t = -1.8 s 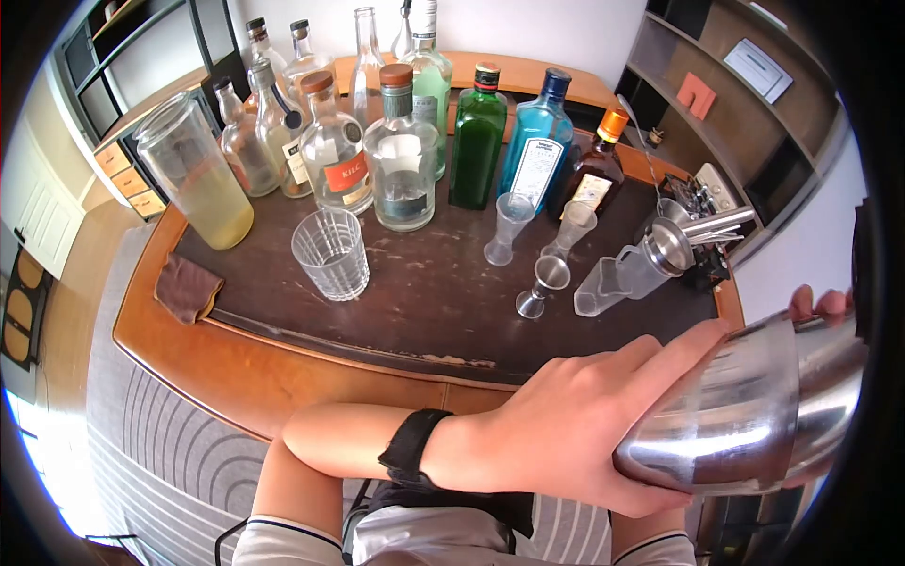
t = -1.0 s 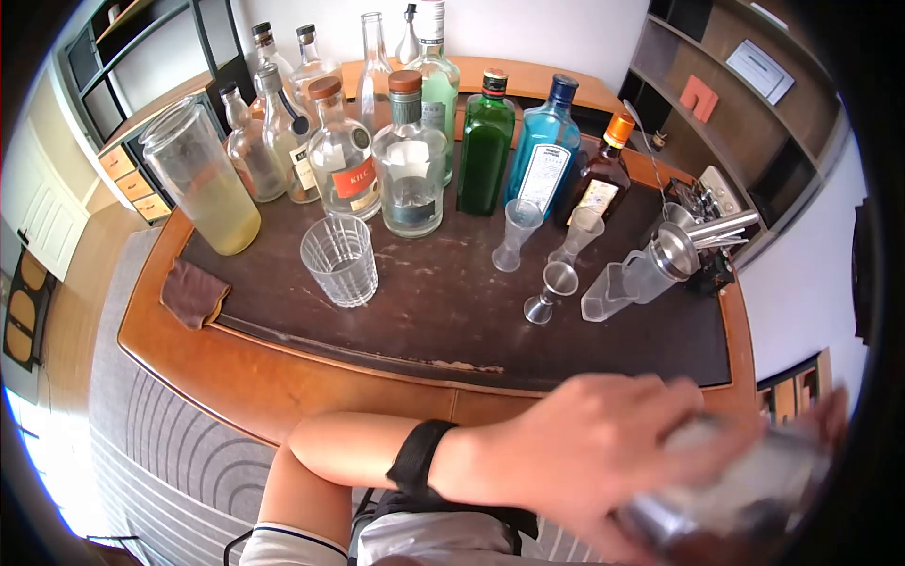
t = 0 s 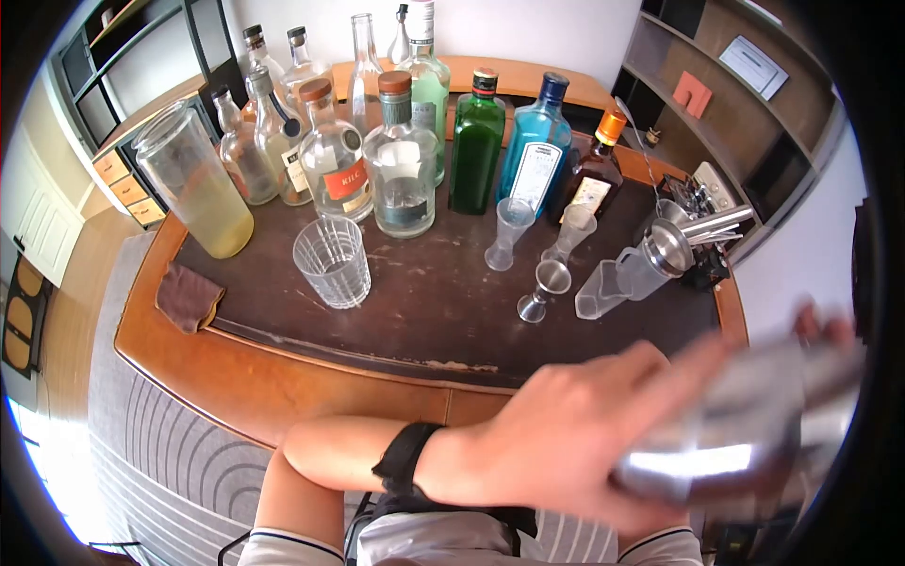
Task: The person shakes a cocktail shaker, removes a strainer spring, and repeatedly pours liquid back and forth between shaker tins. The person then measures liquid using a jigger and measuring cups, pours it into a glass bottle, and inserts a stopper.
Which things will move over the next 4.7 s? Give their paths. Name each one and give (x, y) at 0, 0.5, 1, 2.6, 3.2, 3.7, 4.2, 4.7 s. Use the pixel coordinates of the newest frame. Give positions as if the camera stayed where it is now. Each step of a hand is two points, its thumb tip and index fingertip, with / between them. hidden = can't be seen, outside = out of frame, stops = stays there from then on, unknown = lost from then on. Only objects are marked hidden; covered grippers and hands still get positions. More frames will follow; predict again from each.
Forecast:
stainless steel cocktail shaker: (761, 420) (766, 393) (754, 473) (760, 467) (740, 494) (756, 468) (763, 392) (748, 464)
left hand: (646, 508)/(724, 345) (665, 487)/(707, 315) (646, 510)/(734, 357) (638, 519)/(733, 367) (635, 507)/(729, 354) (620, 533)/(735, 393) (637, 497)/(715, 330) (629, 500)/(728, 351)

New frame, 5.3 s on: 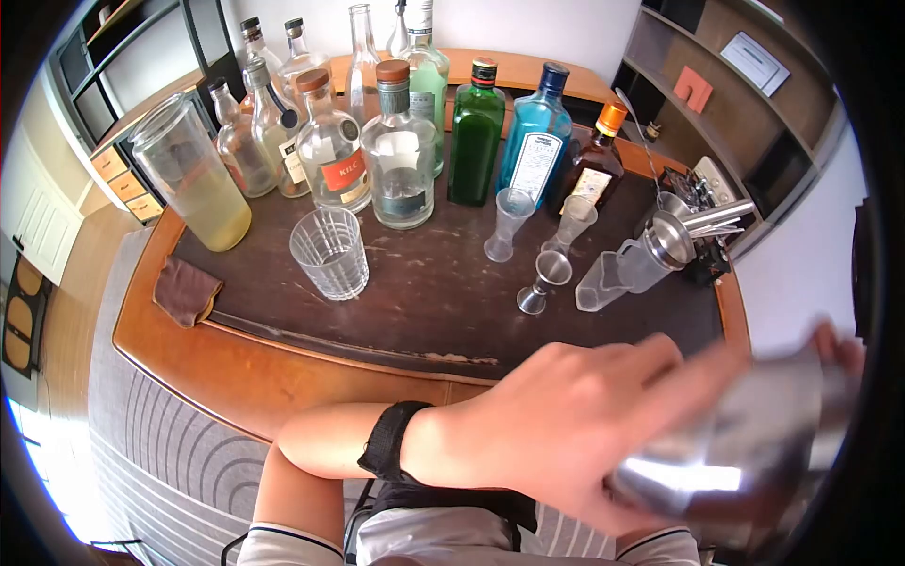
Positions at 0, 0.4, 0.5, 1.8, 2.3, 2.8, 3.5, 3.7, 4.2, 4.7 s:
stainless steel cocktail shaker: (764, 439) (762, 440) (731, 499) (760, 425) (744, 479) (731, 500) (764, 407) (741, 472) (733, 264) (629, 144)
left hand: (636, 491)/(729, 326) (625, 505)/(732, 342) (619, 501)/(741, 363) (627, 503)/(726, 356) (645, 513)/(744, 356) (644, 515)/(757, 396) (633, 503)/(711, 331) (639, 503)/(737, 343) (667, 416)/(661, 251) (632, 327)/(569, 188)
right hand: (838, 301)/(839, 278) (841, 293)/(841, 274) (838, 293)/(838, 275) (840, 288)/(838, 275) (841, 290)/(838, 279) (844, 281)/(840, 270) (848, 294)/(844, 287) (849, 295)/(843, 288) (847, 280)/(797, 166) (821, 241)/(782, 142)

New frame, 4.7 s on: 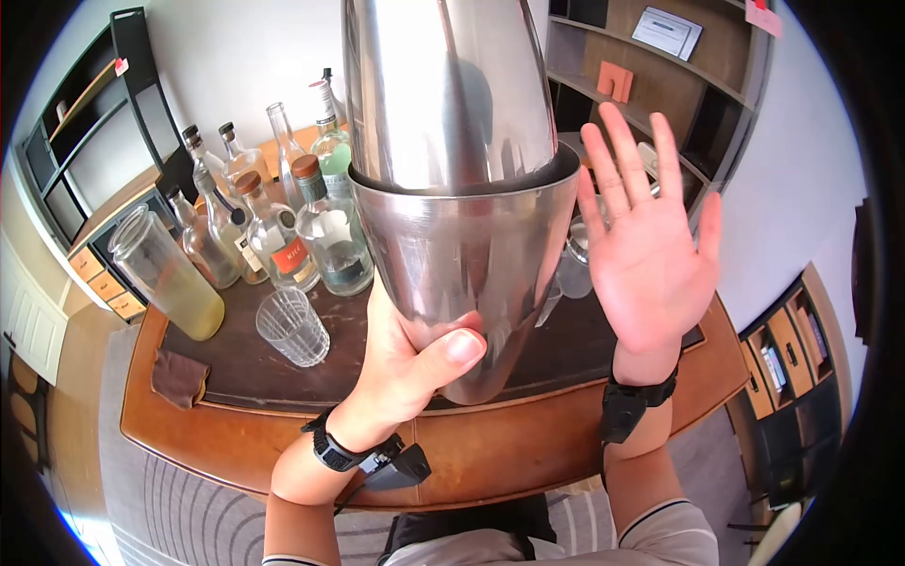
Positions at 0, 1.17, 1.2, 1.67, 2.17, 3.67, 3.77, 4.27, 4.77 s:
stainless steel cocktail shaker: (460, 191) (447, 168) (439, 180) (267, 304) (238, 448) (259, 441) (284, 478) (273, 451) (280, 458)
left hand: (472, 338)/(437, 237) (403, 289)/(387, 195) (345, 284)/(362, 186) (98, 315)/(170, 177) unknown
right hand: (721, 186)/(646, 111) (427, 369)/(482, 184) (426, 371)/(478, 186) (370, 454)/(362, 317) (383, 490)/(347, 357) (378, 509)/(353, 404) (378, 510)/(350, 413) (374, 493)/(346, 402) (371, 498)/(352, 439)

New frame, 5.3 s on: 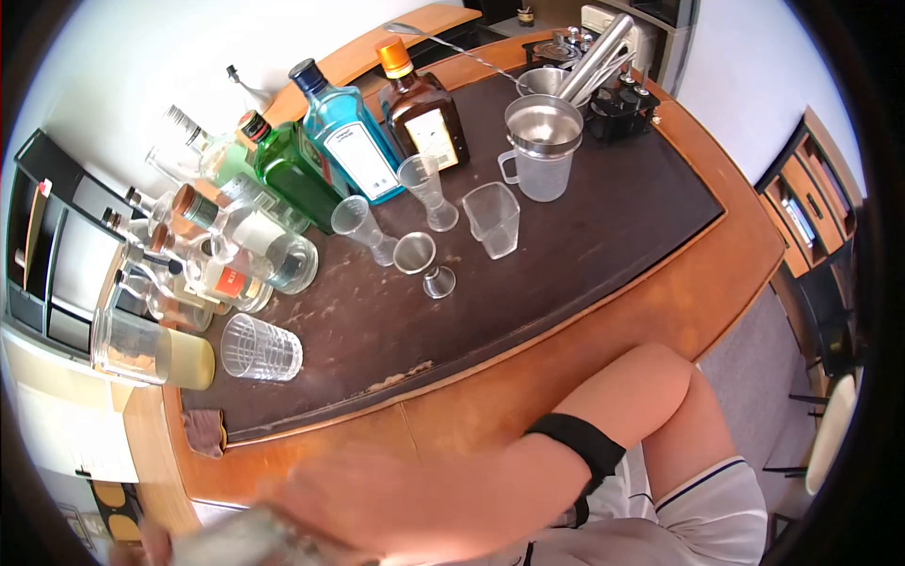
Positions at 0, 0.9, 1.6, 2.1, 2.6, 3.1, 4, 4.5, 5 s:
stainless steel cocktail shaker: (238, 543) (206, 526) (221, 527) (227, 534) (233, 534) (240, 541) (202, 507) (223, 532) (249, 546)
right hand: (336, 545)/(292, 515) (347, 537)/(290, 473) (342, 527)/(281, 474) (336, 527)/(292, 490) (333, 520)/(294, 473) (346, 535)/(310, 486) (332, 506)/(289, 459) (332, 503)/(290, 457) (341, 529)/(307, 492)

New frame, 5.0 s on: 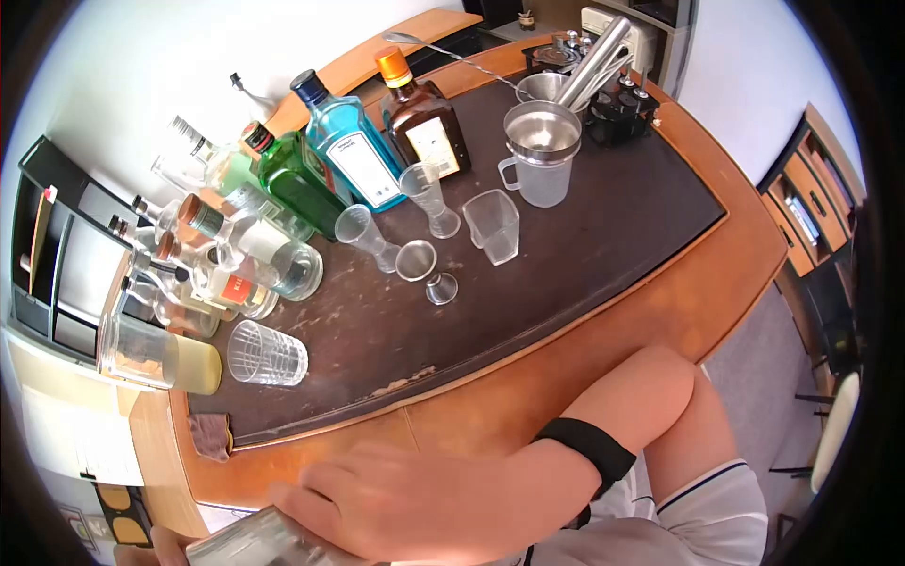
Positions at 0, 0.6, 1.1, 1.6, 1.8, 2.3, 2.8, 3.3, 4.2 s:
stainless steel cocktail shaker: (252, 543) (210, 519) (213, 522) (251, 544) (251, 544) (216, 522) (204, 509) (206, 517) (243, 535)
right hand: (342, 528)/(309, 493) (362, 527)/(293, 465) (350, 524)/(292, 466) (369, 534)/(302, 484) (374, 535)/(298, 479) (339, 525)/(317, 480) (346, 530)/(320, 488) (345, 537)/(322, 500) (347, 542)/(315, 497)

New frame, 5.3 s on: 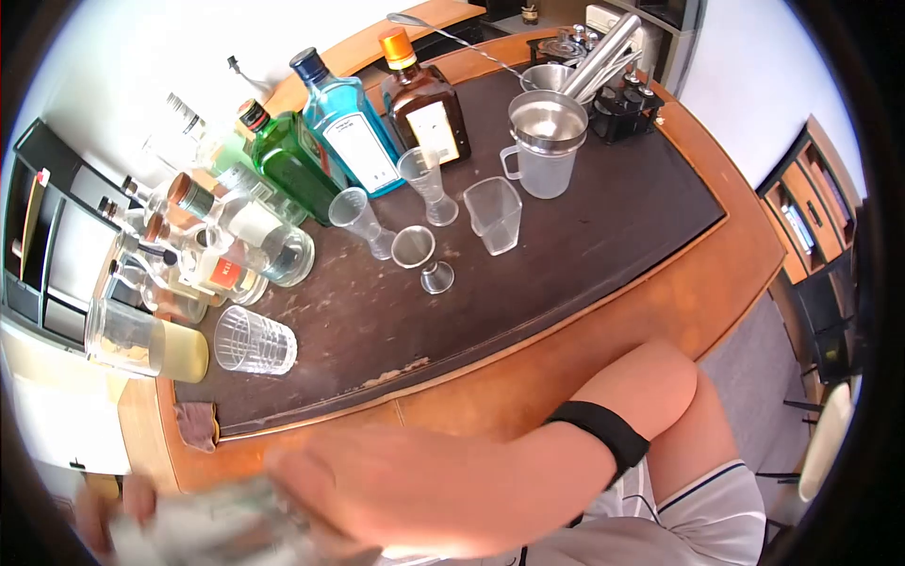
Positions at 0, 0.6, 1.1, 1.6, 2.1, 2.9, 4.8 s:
stainless steel cocktail shaker: (212, 528) (217, 527) (125, 314) (219, 166) (553, 188) (717, 366) (715, 413)
right hand: (345, 514)/(303, 477) (323, 501)/(293, 454) (316, 503)/(256, 369) (355, 492)/(293, 162) unknown

